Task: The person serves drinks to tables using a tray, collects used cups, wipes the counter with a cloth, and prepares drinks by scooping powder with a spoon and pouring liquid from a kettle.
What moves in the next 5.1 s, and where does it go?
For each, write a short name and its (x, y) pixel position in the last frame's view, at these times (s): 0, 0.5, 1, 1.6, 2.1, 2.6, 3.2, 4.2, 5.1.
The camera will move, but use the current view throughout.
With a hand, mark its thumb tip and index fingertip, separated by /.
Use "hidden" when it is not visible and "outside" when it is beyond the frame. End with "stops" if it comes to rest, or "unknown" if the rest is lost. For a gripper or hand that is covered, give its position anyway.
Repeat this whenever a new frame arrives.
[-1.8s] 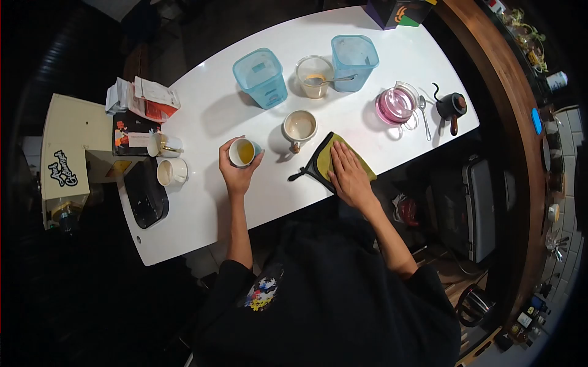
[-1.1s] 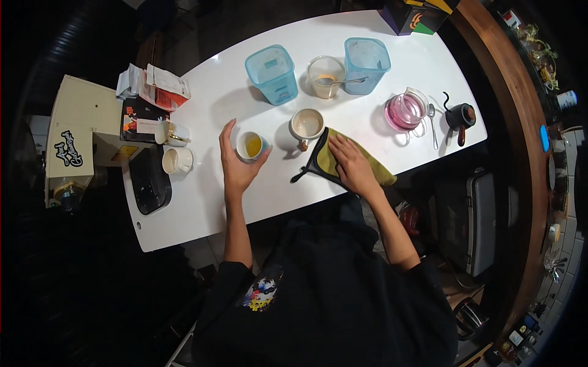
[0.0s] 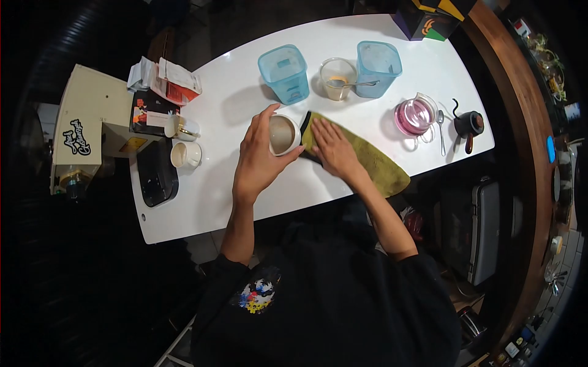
olive green cloth with black trim: (354, 153) (350, 149) (363, 154) (375, 169) (344, 182) (396, 169) (446, 201) hidden (490, 215)
beige ceramic mug: (282, 135) (283, 143) (289, 142) (302, 135) (315, 131) (331, 126) stops
left hand: (301, 145)/(278, 102) (302, 154)/(278, 111) (308, 152)/(286, 111) (322, 144)/(303, 106) (332, 141)/(318, 106) (348, 136)/(336, 102) (386, 131)/(383, 110) (479, 183)/(482, 176) (271, 148)/(235, 133)
right hand: (313, 153)/(313, 130) (327, 138)/(330, 117) (355, 152)/(361, 130) (377, 178)/(387, 156) (356, 190)/(361, 168) (406, 174)/(410, 159) (474, 213)/(476, 203) (494, 199)/(495, 195) (346, 154)/(341, 145)

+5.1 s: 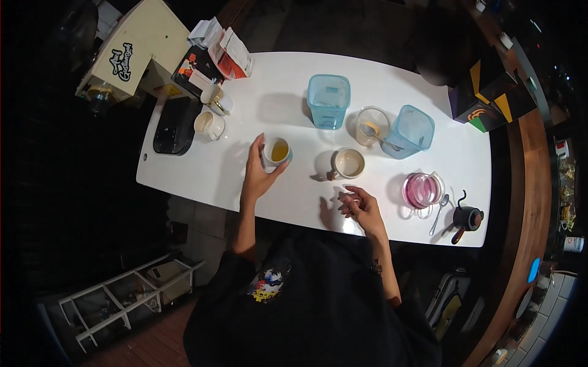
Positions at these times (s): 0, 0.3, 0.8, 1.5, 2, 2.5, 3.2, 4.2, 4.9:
teal paper cup with yellow drink: (277, 151) (282, 151) (286, 152) (283, 214) (264, 288) (249, 343) (234, 363) (247, 355) (214, 331)
round dark brown serving tray: hidden hidden hidden (240, 360) (240, 360) (240, 360) (244, 360) (249, 353) (215, 330)
left hand: (286, 159)/(262, 131) (291, 159)/(276, 130) (300, 158)/(287, 136) (299, 224)/(274, 200) (277, 300)/(240, 290) (256, 355)/(234, 353) outside outside (220, 356)/(224, 357)
right hand: (346, 196)/(346, 185) (331, 191)/(331, 181) (327, 180)/(331, 194) (299, 228)/(292, 202) (271, 300)/(242, 290) (255, 351)/(237, 352) outside (218, 346)/(213, 343) (190, 308)/(193, 305)

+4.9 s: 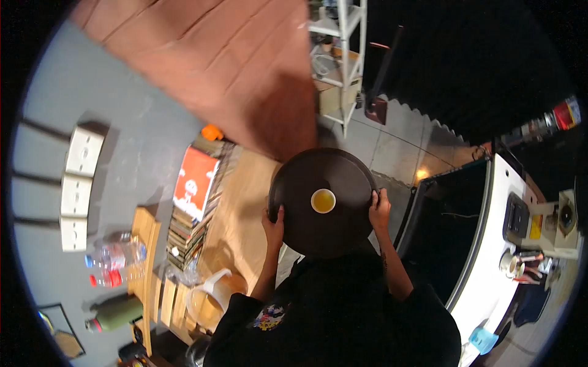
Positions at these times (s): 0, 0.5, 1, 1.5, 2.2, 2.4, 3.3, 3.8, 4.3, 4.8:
teal paper cup with yellow drink: (323, 201) (434, 152) (483, 130) (502, 116) (531, 140) (539, 156) (553, 228) (553, 253) (553, 267) (555, 269)
round dark brown serving tray: (322, 202) (426, 157) (475, 134) (496, 120) (525, 146) (534, 161) (550, 230) (551, 253) (551, 266) (553, 269)
left hand: (280, 204)/(274, 204) (409, 132)/(400, 128) (470, 100)/(464, 99) (496, 93)/(490, 92) (533, 129)/(531, 131) (542, 148)/(540, 149) (557, 219)/(554, 220) (558, 240)/(555, 240) (558, 251)/(555, 254) (559, 254)/(555, 256)
right hand: (375, 188)/(377, 193) (471, 174)/(471, 177) (503, 163)/(502, 166) (515, 150)/(513, 153) (532, 166)/(531, 170) (538, 179)/(536, 182) (550, 246)/(549, 247) (549, 271)/(548, 272) (548, 284)/(547, 285) (553, 285)/(552, 285)

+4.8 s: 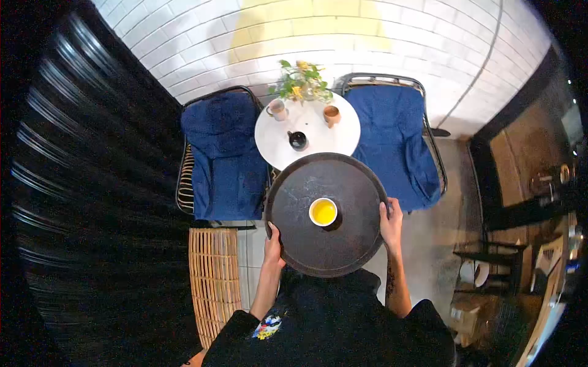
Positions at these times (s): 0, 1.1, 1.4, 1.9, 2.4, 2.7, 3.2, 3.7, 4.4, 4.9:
teal paper cup with yellow drink: (323, 212) (249, 152) (241, 152) (258, 152) (297, 122) (324, 101) (338, 118) stops
round dark brown serving tray: (326, 215) (259, 146) (249, 147) (266, 146) (300, 136) (287, 144) (271, 156) (264, 157) (253, 156) (269, 162)
brown ceramic mug: (332, 115) (333, 116) (314, 119) (303, 107) (303, 107) (303, 107) (303, 107) (303, 107) (305, 114) (309, 103)
left hand: (270, 221)/(284, 220) (221, 149)/(229, 156) (214, 151)/(223, 162) (229, 153)/(236, 163) (259, 140)/(264, 149) (249, 148)/(256, 157) (234, 165)/(240, 173) (231, 168)/(239, 177) (222, 165)/(229, 177) (230, 167)/(241, 174)
right hand: (381, 203)/(381, 200) (324, 122)/(341, 113) (309, 125)/(321, 112) (302, 102)/(309, 93) (293, 127)/(296, 107) (316, 102)/(324, 87) (328, 117)/(340, 108) (327, 116)/(334, 109) (310, 127)/(309, 132) (323, 124)/(322, 133)

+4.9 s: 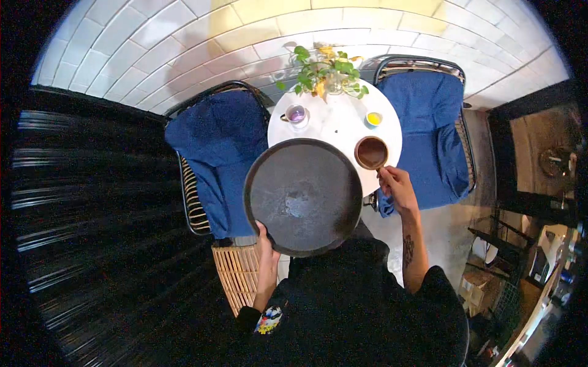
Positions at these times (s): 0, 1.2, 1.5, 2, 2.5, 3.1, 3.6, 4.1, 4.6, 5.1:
round dark brown serving tray: (302, 197) (446, 278) (464, 291) (484, 290) (490, 266) (466, 276) (465, 276) (474, 271) (481, 276) (469, 332)
brown ceramic mug: (371, 153) (465, 294) (483, 309) (502, 312) (510, 293) (490, 263) (492, 266) (493, 270) (505, 286) (484, 343)
left hand: (257, 218)/(268, 213) (437, 258)/(431, 255) (468, 271)/(461, 269) (495, 270)/(487, 269) (496, 254)/(486, 253) (465, 271)/(455, 274) (463, 272)/(453, 273) (475, 265)/(465, 265) (488, 259)/(477, 259) (490, 317)/(483, 312)
right hand: (381, 167)/(377, 177) (454, 297)/(446, 298) (472, 311)/(465, 311) (492, 313)/(489, 313) (502, 294)/(499, 294) (485, 261)/(483, 262) (485, 262)/(481, 262) (488, 264)/(488, 266) (499, 291)/(495, 291) (476, 344)/(475, 341)

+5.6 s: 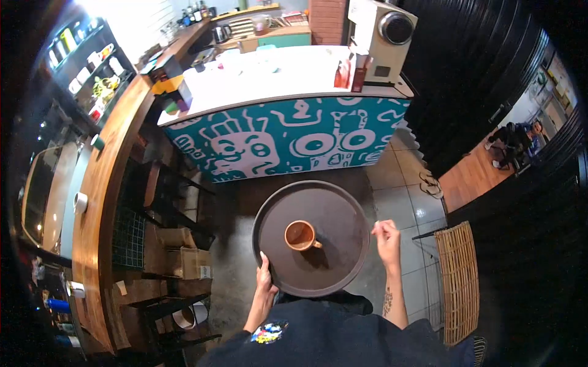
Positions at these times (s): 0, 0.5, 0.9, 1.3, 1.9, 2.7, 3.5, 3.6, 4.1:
round dark brown serving tray: (311, 239) (402, 155) (448, 119) (457, 101) (439, 64) (387, 30) (321, 14) (315, 15) (286, 23)
brown ceramic mug: (300, 236) (380, 177) (430, 141) (443, 121) (429, 83) (381, 46) (316, 32) (310, 33) (285, 39)
left hand: (258, 253)/(270, 252) (347, 164)/(349, 175) (408, 119)/(404, 131) (426, 108)/(421, 114) (416, 76)/(414, 82) (374, 47)/(374, 51) (312, 32)/(313, 36) (305, 33)/(306, 36) (276, 40)/(277, 43)
right hand: (371, 228)/(369, 232) (427, 186)/(427, 191) (464, 165)/(463, 173) (471, 136)/(470, 141) (449, 85)/(450, 92) (391, 39)/(389, 43) (325, 29)/(322, 30) (320, 30)/(317, 30) (299, 36)/(299, 36)

